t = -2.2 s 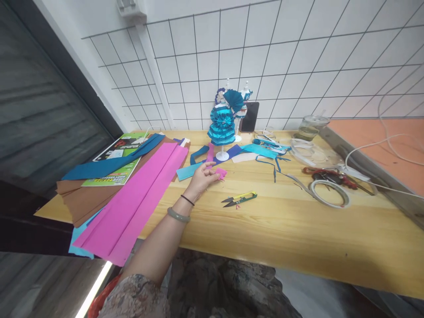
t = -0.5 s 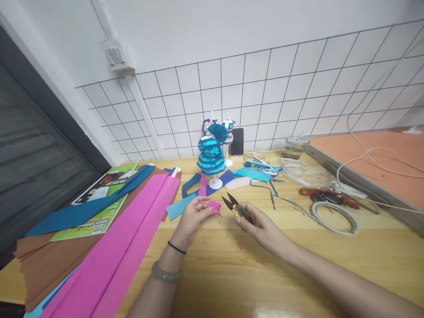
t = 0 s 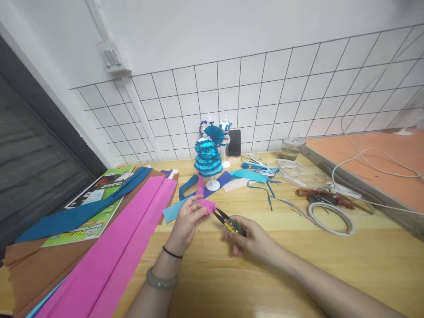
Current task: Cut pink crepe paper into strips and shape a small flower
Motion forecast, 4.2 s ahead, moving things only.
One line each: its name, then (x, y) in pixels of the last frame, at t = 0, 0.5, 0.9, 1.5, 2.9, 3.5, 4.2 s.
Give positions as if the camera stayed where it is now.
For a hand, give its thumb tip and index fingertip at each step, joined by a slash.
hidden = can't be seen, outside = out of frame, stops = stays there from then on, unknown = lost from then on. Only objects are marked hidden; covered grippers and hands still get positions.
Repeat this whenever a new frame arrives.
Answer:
small pink crepe paper piece: (207, 207) (215, 215) (218, 219) (218, 219) (221, 219) (222, 217) (222, 216)
left hand: (208, 208)/(203, 197) (216, 216)/(212, 201) (217, 220)/(215, 203) (218, 222)/(215, 202) (220, 221)/(213, 196) (222, 219)/(214, 195) (222, 219)/(217, 199)
right hand: (226, 233)/(227, 231) (229, 227)/(227, 232) (233, 220)/(239, 238) (230, 222)/(239, 239) (229, 222)/(232, 235) (231, 218)/(233, 232) (232, 217)/(233, 231)

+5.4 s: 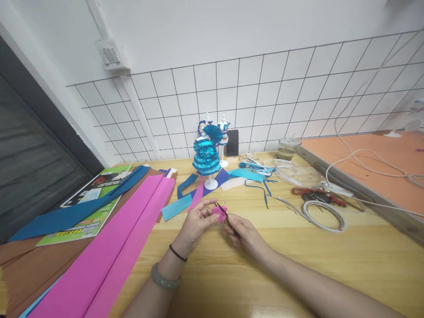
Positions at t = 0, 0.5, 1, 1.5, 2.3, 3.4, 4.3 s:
left hand: (220, 216)/(217, 202) (220, 215)/(218, 211) (220, 217)/(216, 214) stops

